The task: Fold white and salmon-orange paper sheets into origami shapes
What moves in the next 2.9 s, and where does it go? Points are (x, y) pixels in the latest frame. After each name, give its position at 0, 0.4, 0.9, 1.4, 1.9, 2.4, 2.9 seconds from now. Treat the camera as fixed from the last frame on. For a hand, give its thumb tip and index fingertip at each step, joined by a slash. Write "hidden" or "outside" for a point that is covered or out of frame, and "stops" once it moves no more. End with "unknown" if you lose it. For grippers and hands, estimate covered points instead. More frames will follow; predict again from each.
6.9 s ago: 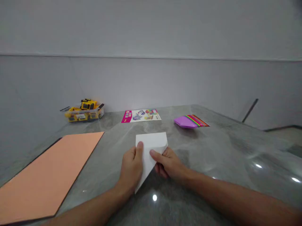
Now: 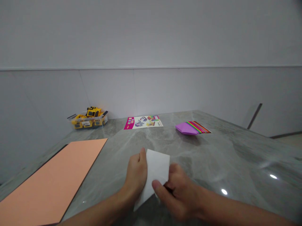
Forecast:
white folded paper sheet: (154, 173) (153, 170) (159, 146) (153, 144) (145, 160) (161, 190) (158, 196)
left hand: (148, 150)/(151, 167) (149, 150)/(152, 164) (160, 161)/(158, 149) (149, 152)/(150, 147) (140, 147)/(148, 145) (153, 169)/(159, 166) (158, 170)/(158, 174)
right hand: (156, 182)/(167, 202) (161, 163)/(169, 190) (158, 153)/(160, 158) (161, 147)/(159, 145) (158, 163)/(152, 158) (167, 157)/(161, 163) (160, 183)/(159, 182)

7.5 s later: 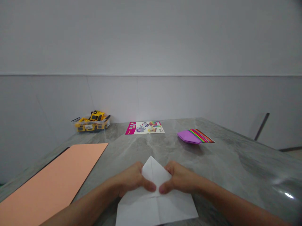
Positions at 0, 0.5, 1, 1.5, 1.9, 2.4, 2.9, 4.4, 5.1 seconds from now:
white folded paper sheet: (155, 198) (154, 194) (155, 195) (155, 197) (157, 200) (157, 206) (155, 203) (166, 175) (157, 157)
left hand: (156, 189)/(160, 182) (156, 178)/(158, 178) (156, 183)/(158, 179) (155, 182)/(157, 181) (158, 180)/(155, 187) (157, 171)/(150, 186) (153, 164)/(149, 180) (159, 176)/(159, 183) (150, 161)/(152, 162)
right hand: (163, 193)/(162, 189) (159, 180)/(162, 183) (158, 181)/(161, 184) (158, 188)/(155, 178) (159, 193)/(154, 185) (158, 198)/(156, 198) (160, 200)/(158, 195) (162, 169)/(161, 170) (168, 154)/(162, 160)

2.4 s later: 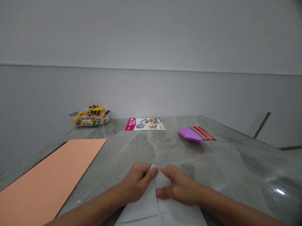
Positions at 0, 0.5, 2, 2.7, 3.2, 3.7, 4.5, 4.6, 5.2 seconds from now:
white folded paper sheet: (157, 206) (155, 203) (167, 173) (158, 154) (152, 153) (159, 178) (153, 168) (153, 168) (152, 170)
left hand: (158, 170)/(150, 184) (153, 161)/(149, 178) (160, 174)/(159, 181) (150, 158)/(152, 160) (146, 153)/(147, 151) (149, 158)/(150, 149) (156, 182)/(156, 163) (157, 185)/(156, 163) (158, 189)/(159, 169)
right hand: (159, 197)/(156, 197) (161, 200)/(159, 194) (163, 167)/(162, 167) (170, 152)/(163, 158) (164, 157)/(161, 155) (169, 152)/(165, 139) (165, 174)/(158, 164) (164, 178)/(156, 163) (159, 183)/(156, 174)

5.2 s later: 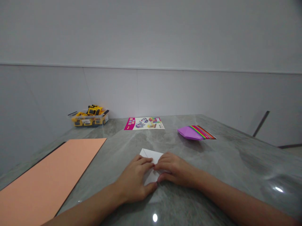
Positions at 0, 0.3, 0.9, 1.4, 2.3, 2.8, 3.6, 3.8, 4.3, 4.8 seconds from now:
white folded paper sheet: (151, 169) (152, 169) (150, 169) (148, 175) (149, 190) (160, 184) (152, 198) (153, 200) (153, 194) (152, 185)
right hand: (157, 182)/(154, 173) (161, 184)/(155, 172) (160, 179)/(153, 180) (159, 179)/(150, 177) (164, 168)/(161, 171) (160, 162)/(158, 151) (161, 193)/(159, 179) (161, 185)/(162, 184) (160, 174)/(157, 176) (159, 174)/(152, 173)

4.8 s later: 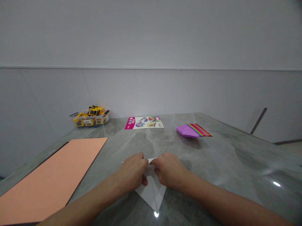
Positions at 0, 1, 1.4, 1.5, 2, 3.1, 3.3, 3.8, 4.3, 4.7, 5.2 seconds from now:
white folded paper sheet: (152, 181) (152, 181) (151, 182) (151, 181) (151, 178) (151, 180) (153, 180) (155, 175) (155, 175) (149, 176) (147, 176)
left hand: (144, 179)/(145, 173) (147, 188)/(147, 177) (143, 192)/(146, 175) (142, 191)/(146, 177) (142, 187)/(149, 184) (139, 184)/(144, 175) (153, 195)/(156, 158) (154, 187)/(159, 154) (153, 187)/(157, 154) (136, 187)/(145, 157) (134, 183)/(140, 171)
right hand: (158, 171)/(152, 170) (155, 184)/(150, 172) (154, 186)/(150, 171) (154, 186)/(150, 172) (153, 184)/(150, 174) (160, 188)/(159, 176) (161, 189)/(158, 168) (158, 176)/(160, 171) (167, 184)/(163, 166) (150, 184)/(145, 168) (148, 185)/(144, 172)

